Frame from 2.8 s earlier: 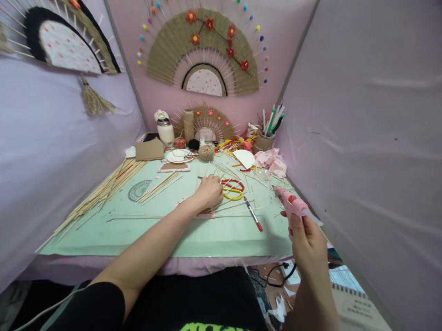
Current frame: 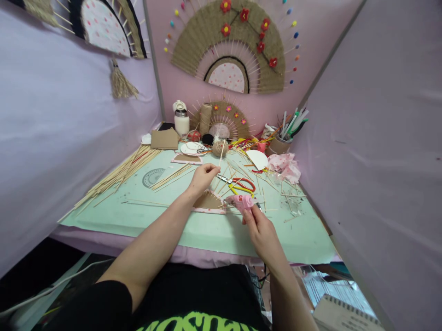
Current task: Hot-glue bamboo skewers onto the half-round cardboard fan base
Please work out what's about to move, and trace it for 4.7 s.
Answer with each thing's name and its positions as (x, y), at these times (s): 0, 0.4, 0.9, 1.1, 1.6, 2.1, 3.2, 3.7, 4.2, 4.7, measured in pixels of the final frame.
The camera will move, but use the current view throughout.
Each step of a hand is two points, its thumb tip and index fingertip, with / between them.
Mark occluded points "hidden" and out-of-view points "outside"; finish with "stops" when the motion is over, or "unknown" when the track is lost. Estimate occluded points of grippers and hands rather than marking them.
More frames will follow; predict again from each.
pink hot glue gun: (242, 202) (241, 202) (289, 199) (306, 206) (300, 208) (298, 207) stops
thin bamboo skewer: (222, 156) (221, 156) (230, 177) (232, 182) (233, 185) stops
left hand: (221, 168)/(218, 173) (221, 168)/(219, 174) (230, 177)/(227, 181) (231, 184)/(229, 188) (232, 188)/(229, 191) (232, 189)/(229, 193) (233, 190)/(230, 193) (234, 189)/(231, 191) (228, 193)/(238, 192) (226, 196)/(236, 196)
right hand: (245, 209)/(244, 220) (243, 208)/(243, 219) (287, 207)/(284, 202) (303, 209)/(301, 207) (299, 210)/(298, 208) (297, 211)/(297, 208) stops

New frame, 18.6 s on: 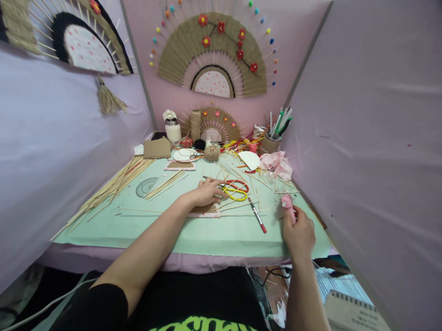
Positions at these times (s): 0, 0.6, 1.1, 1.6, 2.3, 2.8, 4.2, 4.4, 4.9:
pink hot glue gun: (287, 204) (287, 204) (287, 204) (288, 204) (306, 203) (265, 214) (230, 214) stops
thin bamboo skewer: hidden hidden (222, 183) (225, 182) (224, 182) (198, 193) stops
left hand: (219, 201)/(227, 199) (220, 201)/(227, 199) (220, 186)/(223, 187) (232, 197)/(228, 198) (225, 186)/(224, 191) (199, 197)/(200, 204) (199, 200)/(202, 208) stops
right hand: (287, 208)/(290, 206) (287, 209)/(290, 206) (287, 209)/(291, 206) (287, 208)/(290, 206) (304, 209)/(299, 211) (265, 221)/(258, 228) (229, 217)/(231, 230) (229, 216)/(231, 229) (229, 216)/(229, 225)

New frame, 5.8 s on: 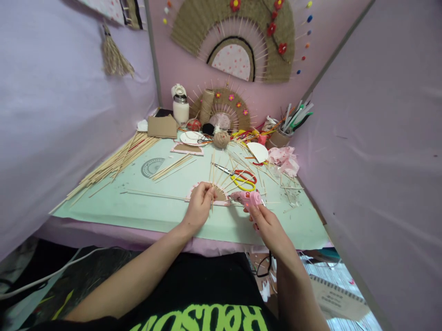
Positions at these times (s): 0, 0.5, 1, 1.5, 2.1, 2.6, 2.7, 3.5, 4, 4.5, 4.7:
pink hot glue gun: (249, 199) (254, 199) (281, 201) (302, 202) stops
thin bamboo skewer: (210, 182) (213, 183) (231, 170) (233, 172) stops
left hand: (213, 187)/(213, 194) (214, 187)/(214, 194) (230, 173)/(229, 178) (239, 184)/(236, 186) (240, 185)/(237, 188) (241, 188)/(237, 190) (241, 189)/(237, 190) (242, 191)/(238, 191) (241, 187)/(239, 188) (231, 195)/(243, 195) (232, 196)/(243, 196)

